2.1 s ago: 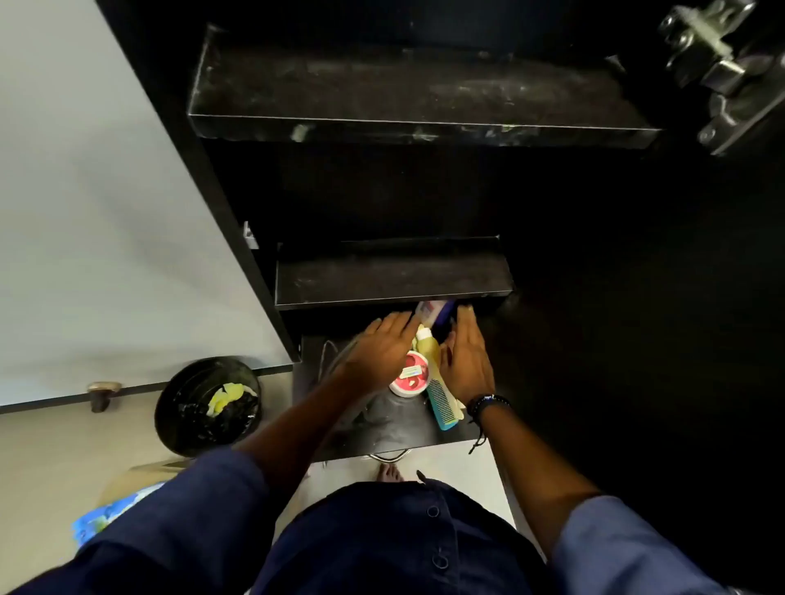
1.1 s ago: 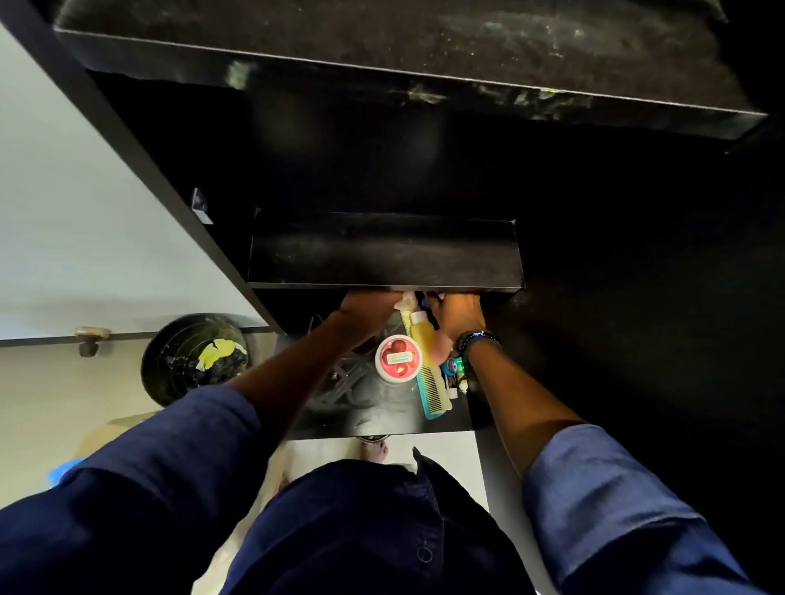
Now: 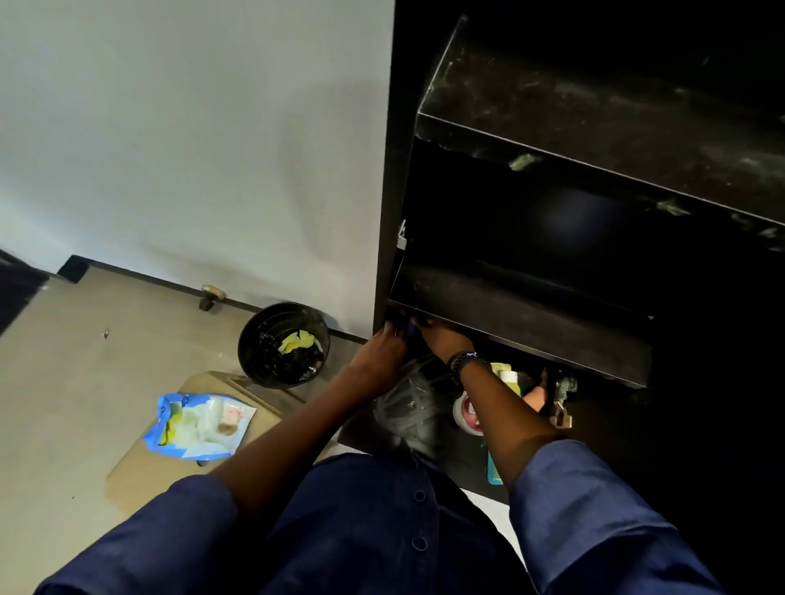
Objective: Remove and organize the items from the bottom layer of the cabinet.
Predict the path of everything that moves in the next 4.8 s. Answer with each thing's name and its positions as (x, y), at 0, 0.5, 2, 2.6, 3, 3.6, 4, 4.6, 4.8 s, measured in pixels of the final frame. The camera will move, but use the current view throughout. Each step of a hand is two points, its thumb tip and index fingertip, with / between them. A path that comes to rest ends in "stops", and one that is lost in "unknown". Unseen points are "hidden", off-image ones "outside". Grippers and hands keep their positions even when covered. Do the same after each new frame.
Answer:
round jar with red lid: (469, 413) (469, 413) (387, 362) stops
yellow bottle with white cap: (509, 382) (509, 382) (509, 382) (509, 382) (509, 382) (488, 391) (475, 397) (434, 366) (419, 346)
peach bottle: (535, 399) (535, 399) (535, 399) (535, 399) (545, 402) (474, 397) (443, 409) (366, 414) (361, 400)
left hand: (401, 352)/(411, 321) (392, 371)/(404, 341) (348, 421)/(346, 372) (377, 428)/(389, 378) (415, 425)/(424, 387) (466, 419)/(457, 432) (437, 418)/(423, 411) (363, 401)/(355, 414) (361, 387)/(353, 402)
right hand: (414, 320)/(417, 320) (430, 329)/(431, 331) (373, 383)/(403, 339) (457, 395)/(483, 391) (514, 423)/(541, 393) (470, 423)/(482, 409) (473, 417)/(479, 409) (433, 374)/(441, 368) (420, 350)/(425, 345)

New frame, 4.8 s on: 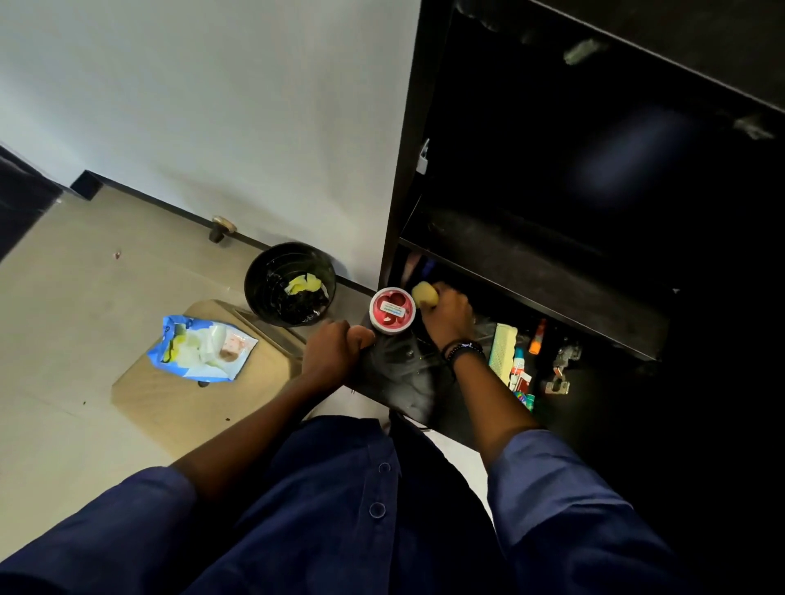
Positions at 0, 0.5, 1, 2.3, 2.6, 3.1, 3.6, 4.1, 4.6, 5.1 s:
pair of yellow and teal combs: (503, 352) (503, 352) (503, 352) (486, 352) (447, 359) (401, 346) (412, 376) (412, 376) (412, 376) (448, 346)
small round blue tin: (515, 404) (515, 404) (515, 404) (515, 404) (515, 404) (515, 404) (484, 384) (457, 367) (397, 322) (396, 320)
left hand: (362, 328)/(353, 341) (376, 326)/(362, 339) (380, 341)/(362, 335) (377, 361)/(364, 331) (375, 363)/(364, 329) (364, 362)/(354, 325) (378, 363)/(372, 323) (379, 363)/(374, 319) (369, 360)/(351, 314) (427, 370)/(416, 328)
right hand: (426, 300)/(432, 296) (430, 313)/(445, 300) (484, 398)/(521, 390) (478, 375)/(496, 379) (436, 355)/(444, 365) (413, 346)/(411, 354) (470, 397)/(495, 387) (449, 371)/(460, 358) (387, 328)/(400, 305) (501, 401)/(526, 391)

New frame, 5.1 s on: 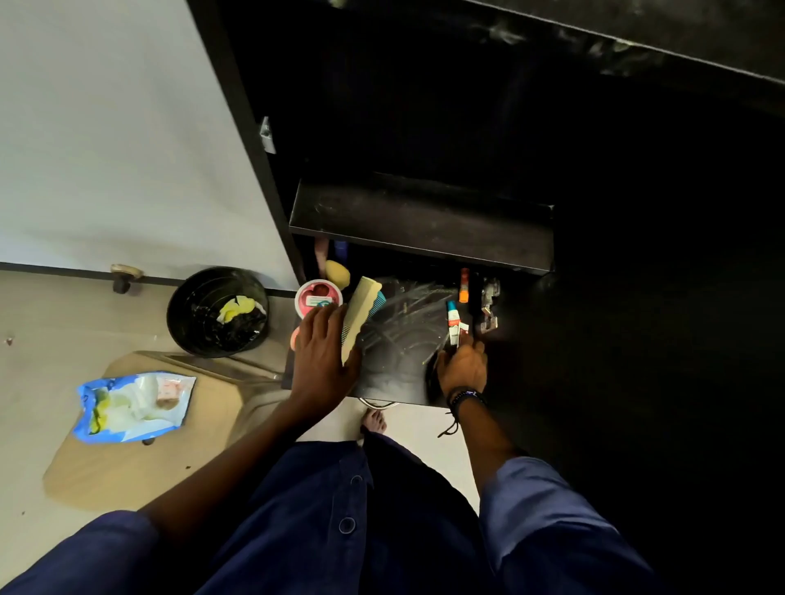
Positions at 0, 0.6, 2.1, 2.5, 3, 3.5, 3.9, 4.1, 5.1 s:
pair of yellow and teal combs: (359, 314) (340, 319) stops
white tube with teal cap: (454, 321) (450, 314) (393, 314) (365, 316) (358, 314) stops
long white and red tube: (464, 330) hidden (338, 354) (322, 348) stops
small green tube: (466, 354) (466, 354) (466, 354) (466, 354) (466, 354) (464, 345) (446, 354) (404, 336) (324, 350)
left hand: (360, 347)/(340, 311) (403, 353)/(392, 329) (333, 377)/(331, 385) (322, 367)/(316, 369) (324, 378)/(311, 367) (357, 379)/(344, 373) (365, 384)/(362, 383) (364, 374)/(364, 365) (328, 365)/(322, 357)
right hand: (444, 354)/(465, 337) (449, 331)/(457, 322) (385, 323)/(394, 324) (356, 327)/(366, 325) (374, 327)/(381, 322) (454, 368)/(473, 350) (445, 369)/(452, 364) (408, 359)/(407, 354) (340, 347)/(336, 335)

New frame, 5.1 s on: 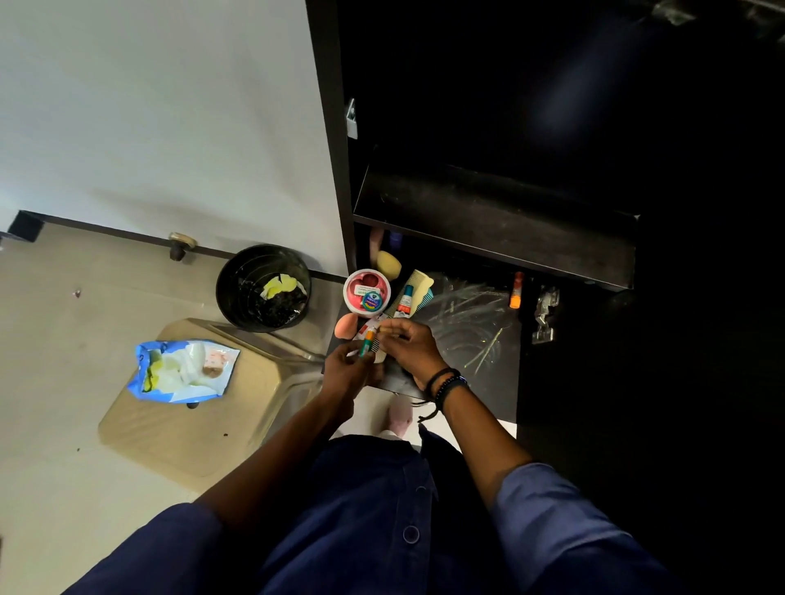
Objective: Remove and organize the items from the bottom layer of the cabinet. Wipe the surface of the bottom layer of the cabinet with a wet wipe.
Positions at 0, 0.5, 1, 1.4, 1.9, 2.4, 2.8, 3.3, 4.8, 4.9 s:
small orange tube: (516, 291) (517, 285) (485, 290) (401, 291) (396, 302) (392, 311) stops
white wet wipe: hidden hidden hidden hidden hidden hidden hidden hidden (277, 361) (288, 341)
left hand: (372, 357)/(366, 348) (379, 366)/(355, 351) (377, 364)/(357, 355) (364, 368)/(364, 367) (341, 361)/(333, 360) (204, 406)/(195, 378) (188, 392)/(190, 364) (174, 376)/(175, 367) (213, 347)/(259, 319) (220, 345)/(256, 312)
right hand: (385, 340)/(382, 327) (491, 318)/(506, 296) (474, 308)/(471, 305) (391, 309)/(400, 301) (387, 298)/(400, 302) (222, 354)/(216, 342) (204, 384)/(200, 358) (207, 388)/(213, 360) (294, 292)/(279, 311) (311, 287)/(299, 302)

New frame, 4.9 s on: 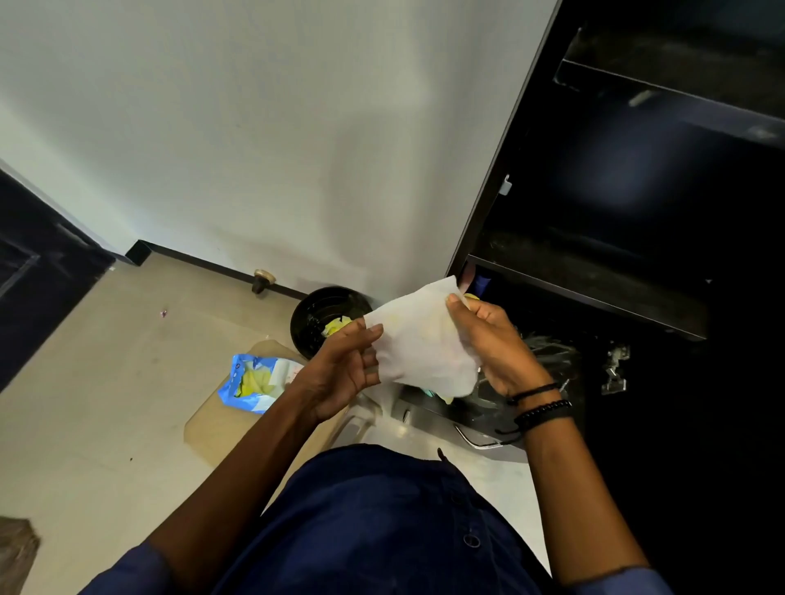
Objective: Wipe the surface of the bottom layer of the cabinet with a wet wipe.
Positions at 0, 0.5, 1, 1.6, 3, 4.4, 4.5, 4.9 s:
white wet wipe: (423, 341) (437, 334) (450, 338) (457, 347) (573, 403) (556, 410) (517, 400) (569, 434)
left hand: (385, 331)/(394, 317) (392, 326)/(389, 285) (398, 300)/(407, 281) (429, 339)/(419, 325) (526, 425)/(519, 413) (459, 459)/(462, 410) stops
right hand: (448, 300)/(430, 313) (465, 336)/(460, 323) (474, 315)/(477, 289) (485, 334)/(485, 328) (579, 409)/(572, 398) (529, 420)/(550, 407) (492, 423)/(506, 400) (535, 439)/(560, 430)

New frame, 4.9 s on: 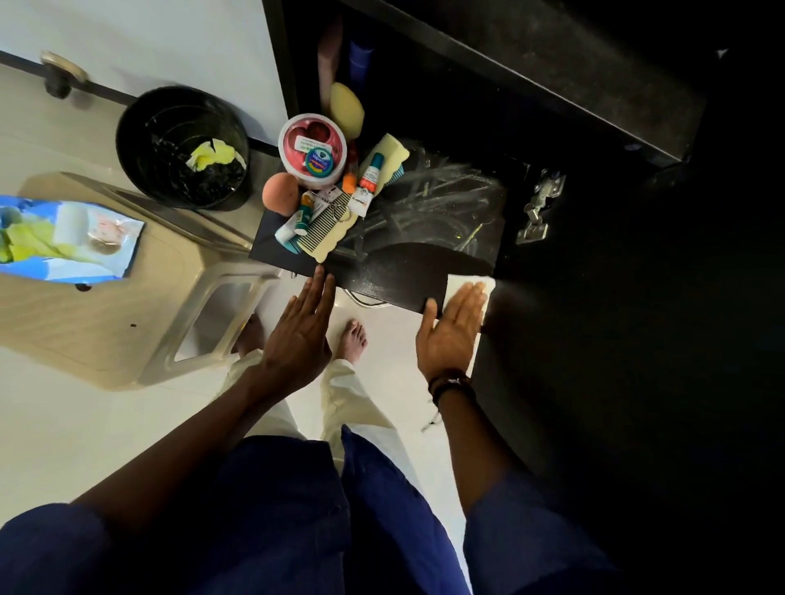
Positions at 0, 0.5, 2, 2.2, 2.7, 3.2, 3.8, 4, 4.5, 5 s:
white wet wipe: (470, 292) (478, 265) (448, 178) (381, 279) (405, 243) (453, 260) (435, 270) (471, 281) (464, 251) (416, 189)
left hand: (325, 333)/(328, 273) (342, 327)/(334, 268) (334, 346)/(313, 263) (334, 343)/(312, 264) (333, 340)/(309, 265) (431, 303)/(439, 274) (333, 342)/(322, 279) (328, 350)/(324, 282) (323, 364)/(326, 283) (323, 370)/(327, 285)
right hand: (430, 300)/(462, 286) (454, 283)/(475, 270) (414, 210)/(437, 183) (368, 312)/(376, 279) (380, 270)/(399, 241) (421, 280)/(440, 260) (419, 293)/(433, 277) (450, 285)/(465, 275) (448, 261)/(458, 256) (403, 223)/(403, 200)

